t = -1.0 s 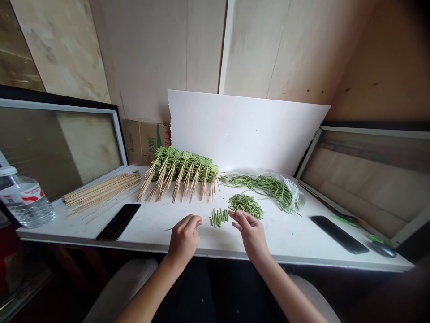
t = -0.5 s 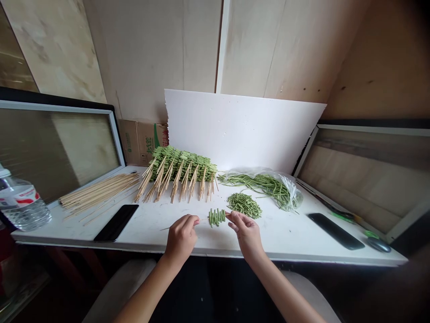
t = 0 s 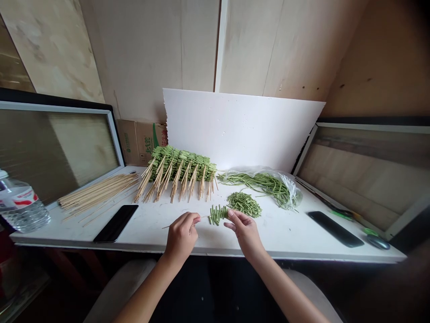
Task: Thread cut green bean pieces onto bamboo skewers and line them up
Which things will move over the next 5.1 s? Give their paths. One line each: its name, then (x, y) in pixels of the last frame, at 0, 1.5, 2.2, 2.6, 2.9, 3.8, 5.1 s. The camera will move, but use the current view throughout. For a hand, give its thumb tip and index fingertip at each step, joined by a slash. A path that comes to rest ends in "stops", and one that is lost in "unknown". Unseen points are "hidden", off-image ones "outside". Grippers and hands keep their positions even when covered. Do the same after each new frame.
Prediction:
bamboo skewer with green bean pieces: (212, 215) (203, 209) (210, 213) (207, 211) (203, 209) (209, 211) (212, 213)
cut green bean piece: hidden (222, 210) (225, 209) (227, 212) (229, 211) (233, 208) (229, 209)
left hand: (189, 222)/(201, 221) (186, 214)/(191, 216) (192, 217)/(196, 220) (190, 216)/(194, 218) (187, 215)/(191, 216) (192, 216)/(196, 219) (193, 219)/(199, 222)
right hand: (231, 212)/(227, 212) (223, 212)/(223, 213) (235, 205)/(230, 207) (230, 210)/(227, 212) (223, 233)/(222, 234) (237, 206)/(233, 207) (236, 206)/(232, 209)

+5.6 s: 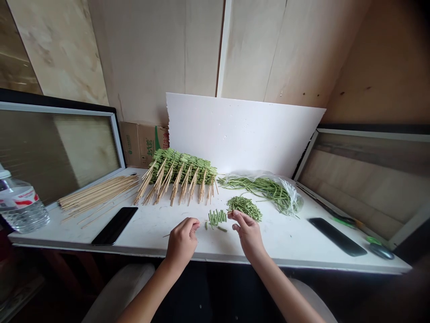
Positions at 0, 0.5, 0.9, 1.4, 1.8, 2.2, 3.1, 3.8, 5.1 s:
cut green bean piece: (222, 229) (222, 229) (221, 227) (230, 215) (229, 214) (228, 214) (230, 214) (228, 217) hidden
right hand: (235, 212)/(230, 213) (229, 216)/(226, 216) (224, 226)/(223, 226) (231, 216)/(230, 218) (238, 209)/(234, 214) (236, 210)/(231, 211) (236, 211)/(231, 213) (231, 215)/(226, 217) (235, 206)/(229, 208)

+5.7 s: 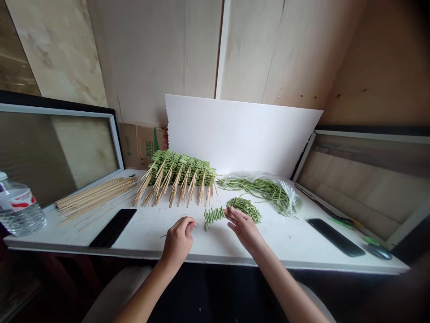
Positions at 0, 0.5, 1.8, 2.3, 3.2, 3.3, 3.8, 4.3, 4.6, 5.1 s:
bamboo skewer with green bean pieces: (209, 216) (209, 217) (203, 210) (202, 209) (209, 216) (209, 216) (209, 218) (207, 213) (202, 206) (212, 210)
cut green bean piece: (206, 226) (206, 226) (205, 224) (218, 213) (226, 213) (226, 214) (225, 214) hidden hidden hidden
left hand: (189, 223)/(195, 225) (187, 226)/(195, 227) (184, 221)/(190, 221) (183, 219)/(189, 219) (187, 224)/(194, 225) (186, 225)/(194, 225) (185, 228)/(195, 228) (184, 224)/(192, 223) (185, 216)/(188, 220) (194, 217)/(196, 223)
right hand: (232, 208)/(227, 210) (229, 211)/(225, 211) (206, 224)/(208, 229) (219, 212)/(219, 218) (231, 209)/(227, 211) (231, 209)/(227, 211) (227, 213)/(224, 214) (233, 210)/(228, 208) (238, 210)/(232, 211) (237, 208)/(232, 204)

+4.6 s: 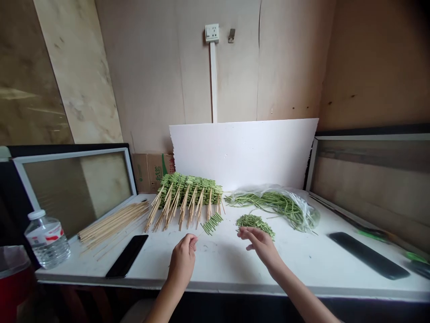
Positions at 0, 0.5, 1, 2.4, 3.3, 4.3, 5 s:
bamboo skewer with green bean pieces: (209, 227) (219, 231) (218, 241) (220, 240) (218, 241) (217, 243) (221, 237)
left hand: (193, 239)/(197, 243) (202, 239)/(204, 246) (202, 246)/(205, 252) (204, 249)/(205, 256) (199, 249)/(202, 255) (196, 250)/(201, 257) (199, 249)/(204, 252)
right hand: (244, 229)/(240, 231) (243, 227)/(238, 224) (228, 231)/(225, 232) (241, 228)/(238, 226) (237, 233)/(238, 232) (236, 235)/(234, 237) (239, 230)/(237, 230)

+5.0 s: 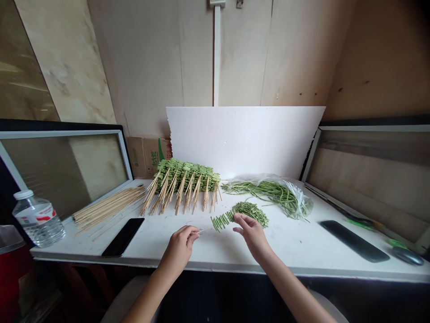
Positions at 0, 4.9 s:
right hand: (236, 216)/(233, 216) (260, 188)/(263, 189)

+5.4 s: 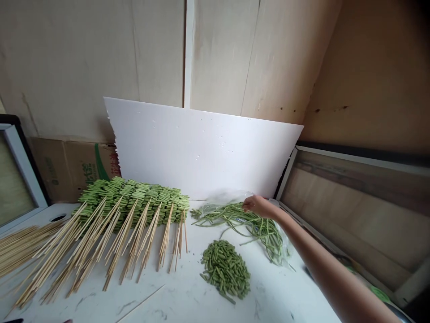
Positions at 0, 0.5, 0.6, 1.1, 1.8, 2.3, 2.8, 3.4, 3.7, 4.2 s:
long green bean: (251, 214) (257, 176) (257, 165) (170, 203) (224, 317) outside outside outside outside outside
right hand: (245, 205)/(245, 208) (255, 160)/(253, 161) (256, 144)/(254, 147) (167, 141)/(190, 132) (247, 320)/(230, 297) outside outside outside outside outside

